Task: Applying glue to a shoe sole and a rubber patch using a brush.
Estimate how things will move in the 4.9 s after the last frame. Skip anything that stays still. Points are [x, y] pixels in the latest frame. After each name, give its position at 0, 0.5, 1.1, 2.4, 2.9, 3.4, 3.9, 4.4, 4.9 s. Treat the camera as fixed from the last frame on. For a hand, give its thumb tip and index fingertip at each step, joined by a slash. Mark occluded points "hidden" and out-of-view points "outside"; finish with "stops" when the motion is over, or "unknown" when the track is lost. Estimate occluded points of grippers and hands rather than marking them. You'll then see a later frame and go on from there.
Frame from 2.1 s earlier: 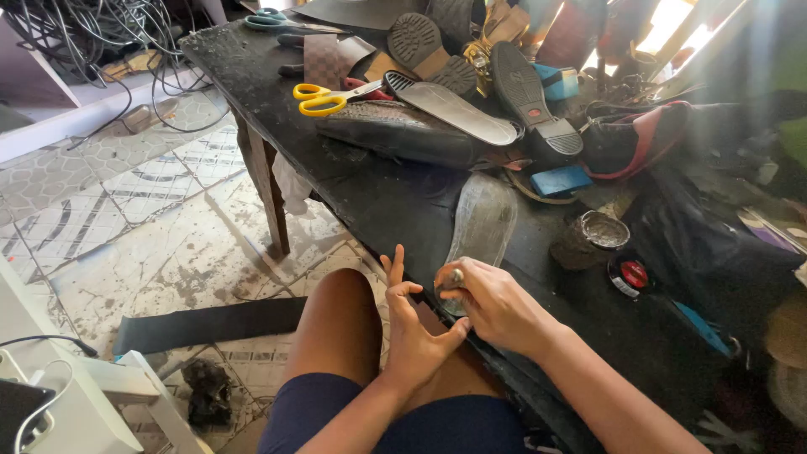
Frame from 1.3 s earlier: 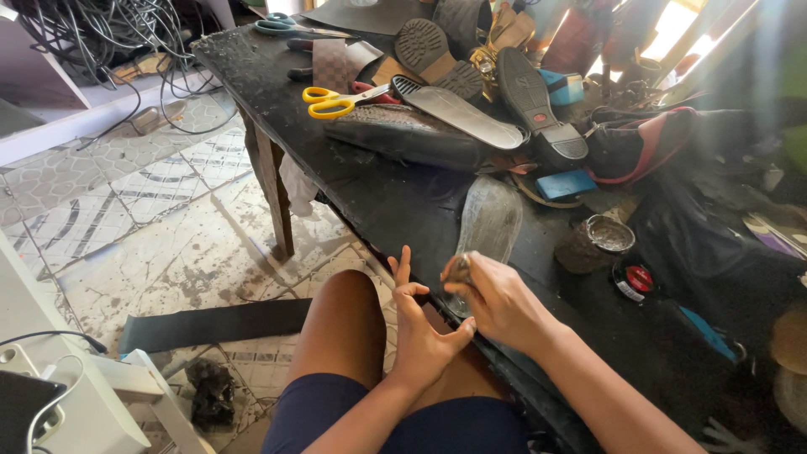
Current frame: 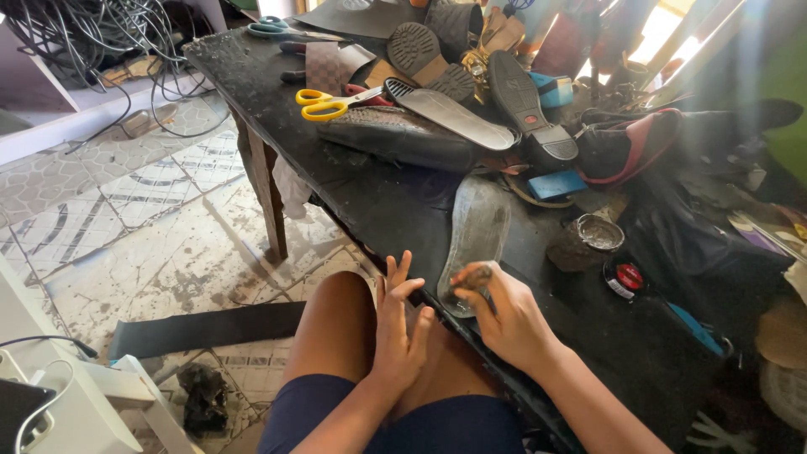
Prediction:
wooden-handled glue brush: [477, 279] [479, 302] [483, 284] [501, 278] [507, 252] [517, 267] [524, 248] [528, 212] [489, 263]
left hand: [425, 308]/[421, 282] [431, 308]/[429, 288] [425, 305]/[432, 290] [442, 305]/[434, 281] [439, 306]/[437, 280] [440, 302]/[431, 276] [443, 301]/[436, 282] [440, 302]/[430, 276] [443, 299]/[439, 280]
right hand: [464, 291]/[465, 276] [469, 314]/[469, 299] [466, 299]/[471, 286] [492, 292]/[492, 280] [493, 265]/[498, 256] [498, 276]/[505, 267] [506, 256]/[514, 250] [514, 215]/[526, 209] [473, 270]/[487, 270]

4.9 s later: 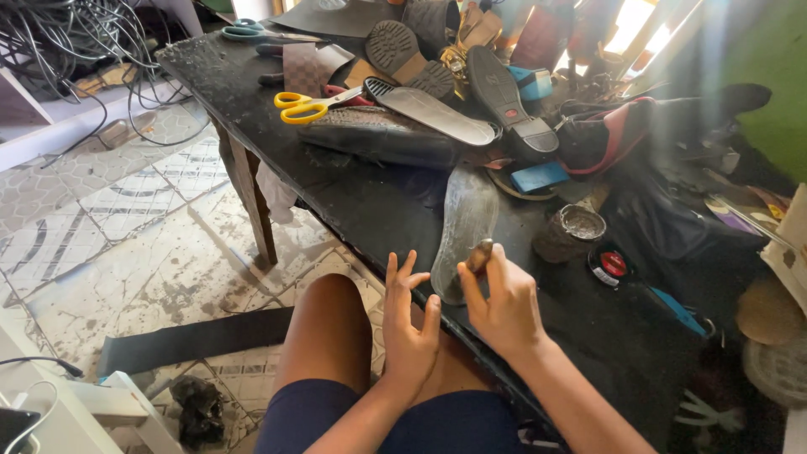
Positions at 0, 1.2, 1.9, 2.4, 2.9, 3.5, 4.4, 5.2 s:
wooden-handled glue brush: [478, 257] [474, 237] [466, 223] [473, 194] [451, 225] [441, 249] [573, 195] [594, 199]
left hand: [434, 296]/[429, 277] [440, 300]/[412, 282] [448, 307]/[415, 269] [448, 306]/[413, 271] [446, 305]/[412, 270] [447, 308]/[412, 272] [457, 310]/[418, 268] [461, 314]/[425, 272]
right hand: [463, 265]/[476, 264] [454, 255]/[463, 248] [454, 234]/[457, 226] [461, 203]/[470, 193] [445, 241]/[449, 229] [440, 266]/[440, 254] [561, 191]/[574, 187] [575, 194]/[603, 188]

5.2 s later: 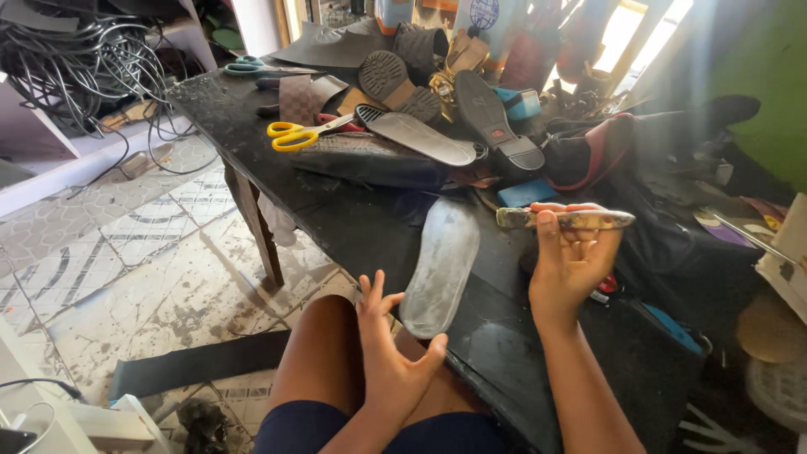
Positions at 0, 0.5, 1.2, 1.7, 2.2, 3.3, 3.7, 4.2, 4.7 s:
flat gray-black rubber sole: [441, 267] [413, 285] [413, 282] [417, 276] [425, 266] stops
wooden-handled glue brush: [565, 219] [529, 218] [463, 223] [725, 196] [771, 334] [602, 321] [548, 314] [599, 287] [572, 321]
left hand: [439, 337]/[402, 295] [400, 358]/[367, 314] [405, 363]/[371, 320] [399, 352]/[369, 310] [419, 355]/[362, 307] [473, 377]/[476, 363] [468, 378]/[469, 364] [459, 379]/[460, 363] [457, 378]/[459, 364]
right hand: [545, 215]/[574, 209] [515, 215]/[533, 209] [450, 231]/[468, 217] [713, 185]/[764, 197] [773, 326]/[776, 326] [581, 313]/[602, 318] [531, 302]/[550, 308] [608, 284]/[606, 282] [563, 308]/[582, 310]

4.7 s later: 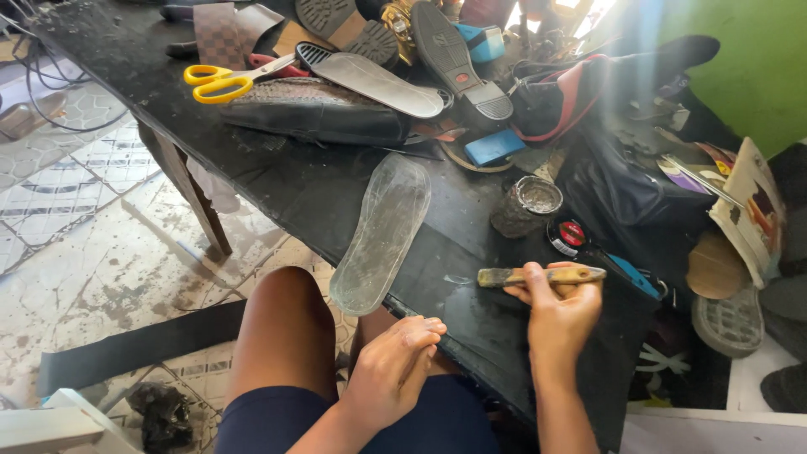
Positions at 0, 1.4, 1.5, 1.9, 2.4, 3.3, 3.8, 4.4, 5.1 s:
flat gray-black rubber sole: [383, 233] [383, 233] [383, 233] [383, 233] [383, 233] [383, 233] [397, 215] [416, 193] [378, 180]
wooden-handled glue brush: [541, 276] [678, 177] [644, 176] [645, 172] [657, 179] [647, 154] [572, 165] [581, 176] [544, 186]
round silvery glue can lid: [538, 194] [545, 165] [540, 162] [530, 161] [528, 161] [541, 189] stops
left hand: [431, 349]/[433, 336] [555, 171]/[540, 156] [549, 165]/[537, 155] [533, 160]/[526, 160] [527, 159]/[523, 162] [354, 231]/[338, 206] [399, 277]/[367, 244] [438, 249]/[385, 193] [417, 209]/[366, 153]
right hand: [533, 264]/[551, 264] [671, 165]/[712, 165] [631, 164]/[668, 161] [644, 158]/[670, 161] [670, 167]/[693, 168] [678, 175]/[652, 180] [573, 189]/[557, 171] [558, 188]/[551, 186] [512, 198]/[500, 200]

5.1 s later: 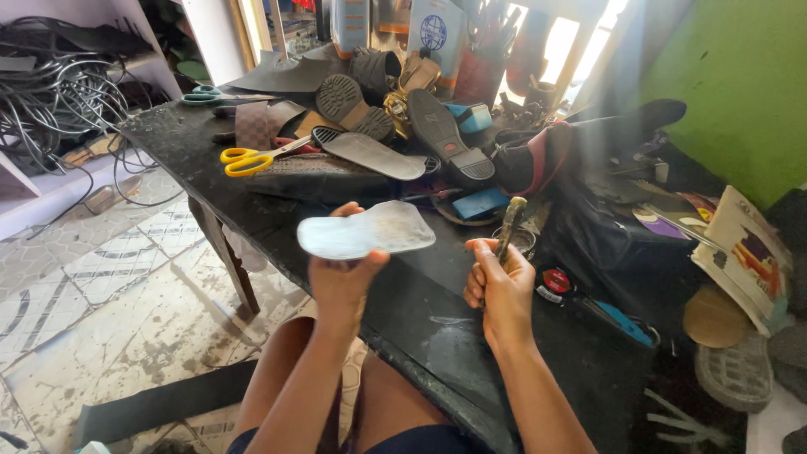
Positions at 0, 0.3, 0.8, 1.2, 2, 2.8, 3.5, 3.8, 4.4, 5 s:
flat gray-black rubber sole: [367, 232] [340, 238] [300, 278] [284, 284] [299, 320] [314, 326] [310, 341] [308, 333] [331, 333] [374, 267]
wooden-handled glue brush: [507, 233] [471, 253] [462, 248] [424, 319] [420, 348] [449, 353] [448, 350] [468, 324] [477, 332] [488, 348]
left hand: [388, 253]/[353, 209] [295, 278]/[308, 203] [356, 308]/[341, 214] [361, 328]/[344, 231] [388, 369]/[359, 257] [399, 337]/[384, 268] [352, 323]/[357, 282] [356, 321]/[357, 280] [381, 321]/[383, 295] [326, 290]/[395, 244]
right hand: [479, 244]/[470, 247] [458, 248]/[442, 246] [434, 258]/[430, 254] [419, 327]/[424, 290] [430, 361]/[423, 317] [467, 373]/[445, 328] [465, 371]/[442, 325] [482, 345]/[463, 302] [458, 335]/[453, 338] [462, 353]/[459, 342]

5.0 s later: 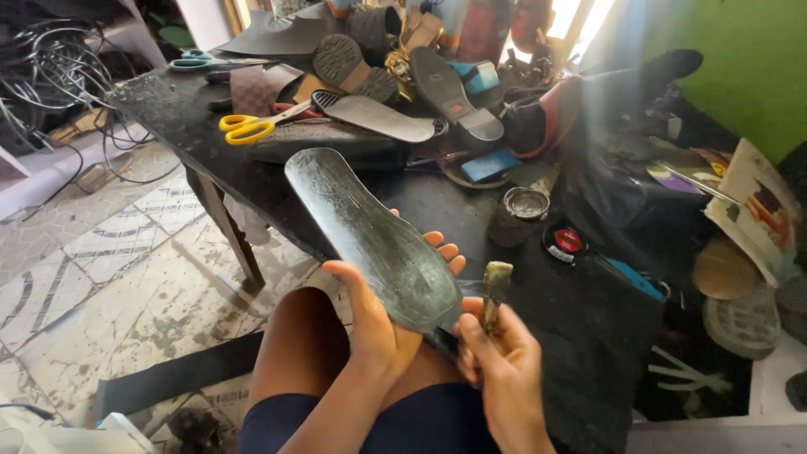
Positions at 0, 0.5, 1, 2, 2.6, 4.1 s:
flat gray-black rubber sole: [373, 240] [436, 243] [440, 253] [443, 250] [437, 252] [442, 263]
wooden-handled glue brush: [493, 311] [498, 369] [547, 359] [503, 373] [508, 375] [537, 381]
left hand: [328, 265]/[394, 214] [384, 256]/[461, 226] [392, 260]/[463, 231] [401, 264]/[465, 233] [396, 266]/[458, 233] [397, 266]/[465, 243]
right hand: [468, 318]/[464, 308] [504, 382]/[513, 353] [549, 375]/[558, 346] [504, 389]/[510, 355] [509, 392]/[518, 360] [538, 392]/[548, 364]

